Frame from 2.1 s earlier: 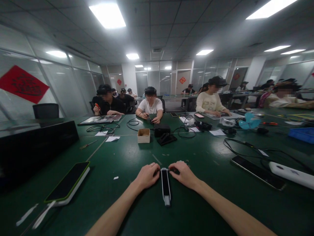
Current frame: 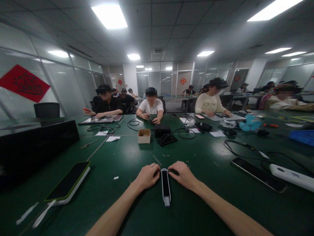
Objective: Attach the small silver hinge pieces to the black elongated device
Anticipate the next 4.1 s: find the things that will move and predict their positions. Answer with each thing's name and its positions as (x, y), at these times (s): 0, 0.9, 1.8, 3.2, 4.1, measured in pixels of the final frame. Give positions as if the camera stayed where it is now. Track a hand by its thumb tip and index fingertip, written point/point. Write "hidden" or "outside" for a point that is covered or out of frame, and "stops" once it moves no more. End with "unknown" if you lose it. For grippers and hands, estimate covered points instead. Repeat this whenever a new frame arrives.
bunch of silver hinge plates: hidden hidden (182, 168) (186, 157) (200, 163)
right hand: (171, 173)/(168, 171) (169, 172)/(166, 171) (183, 167)/(179, 165) (185, 154)/(183, 153) (202, 160)/(199, 162)

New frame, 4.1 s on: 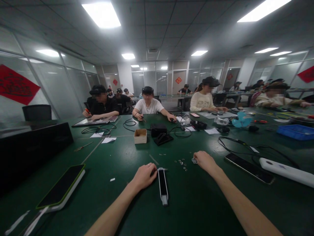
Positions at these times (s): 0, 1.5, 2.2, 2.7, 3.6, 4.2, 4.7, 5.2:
left hand: (156, 172)/(156, 172) (159, 172)/(161, 169) (162, 173)/(163, 171) (155, 170)/(156, 170) (157, 172)/(158, 168) (156, 173)/(158, 168) (158, 173)/(160, 167) (161, 171)/(161, 171)
right hand: (197, 158)/(195, 159) (165, 170)/(163, 171) (165, 171)/(163, 171) (172, 166)/(168, 165) (179, 159)/(175, 159) (180, 160)/(179, 163) (167, 168)/(165, 170) (164, 171)/(163, 174)

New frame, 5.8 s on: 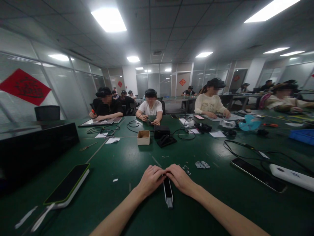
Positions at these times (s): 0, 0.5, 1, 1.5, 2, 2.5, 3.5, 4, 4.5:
left hand: (164, 175)/(166, 173) (157, 174)/(157, 173) (157, 174)/(157, 173) (159, 173)/(160, 173) (159, 174)/(160, 172) stops
right hand: (168, 173)/(165, 174) (173, 172)/(170, 172) (172, 172)/(170, 173) (171, 172)/(169, 172) (178, 165)/(175, 164) (189, 164)/(187, 165) (187, 165)/(186, 166) (188, 165)/(187, 168) (189, 164)/(188, 165)

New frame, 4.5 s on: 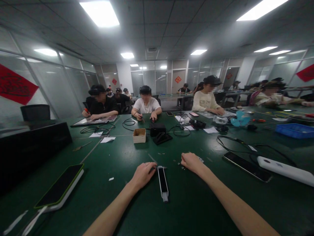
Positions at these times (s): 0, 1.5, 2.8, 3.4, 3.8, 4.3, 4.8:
left hand: (154, 170)/(157, 166) (161, 173)/(162, 171) (153, 171)/(155, 170) (154, 170)/(156, 169) stops
right hand: (184, 160)/(183, 161) (162, 170)/(167, 168) (168, 168)/(167, 169) (167, 168)/(166, 170) (167, 169)/(166, 170) (184, 154)/(183, 155) (186, 169)/(185, 169)

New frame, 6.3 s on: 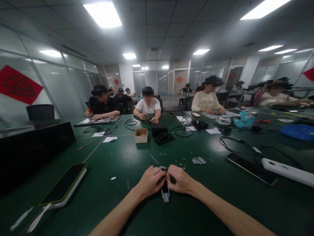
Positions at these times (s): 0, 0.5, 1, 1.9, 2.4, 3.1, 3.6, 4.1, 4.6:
left hand: (163, 178)/(166, 177) (162, 175)/(164, 176) (158, 178)/(164, 176) (153, 169)/(156, 169) (155, 171)/(156, 170) (156, 169)/(158, 169) (156, 172)/(156, 168) stops
right hand: (169, 180)/(169, 182) (169, 175)/(168, 175) (170, 172)/(168, 173) (171, 169)/(168, 167) (171, 169)/(168, 168) (169, 168)/(168, 169) (169, 169)/(168, 169) (169, 169)/(168, 170) (185, 154)/(182, 154)

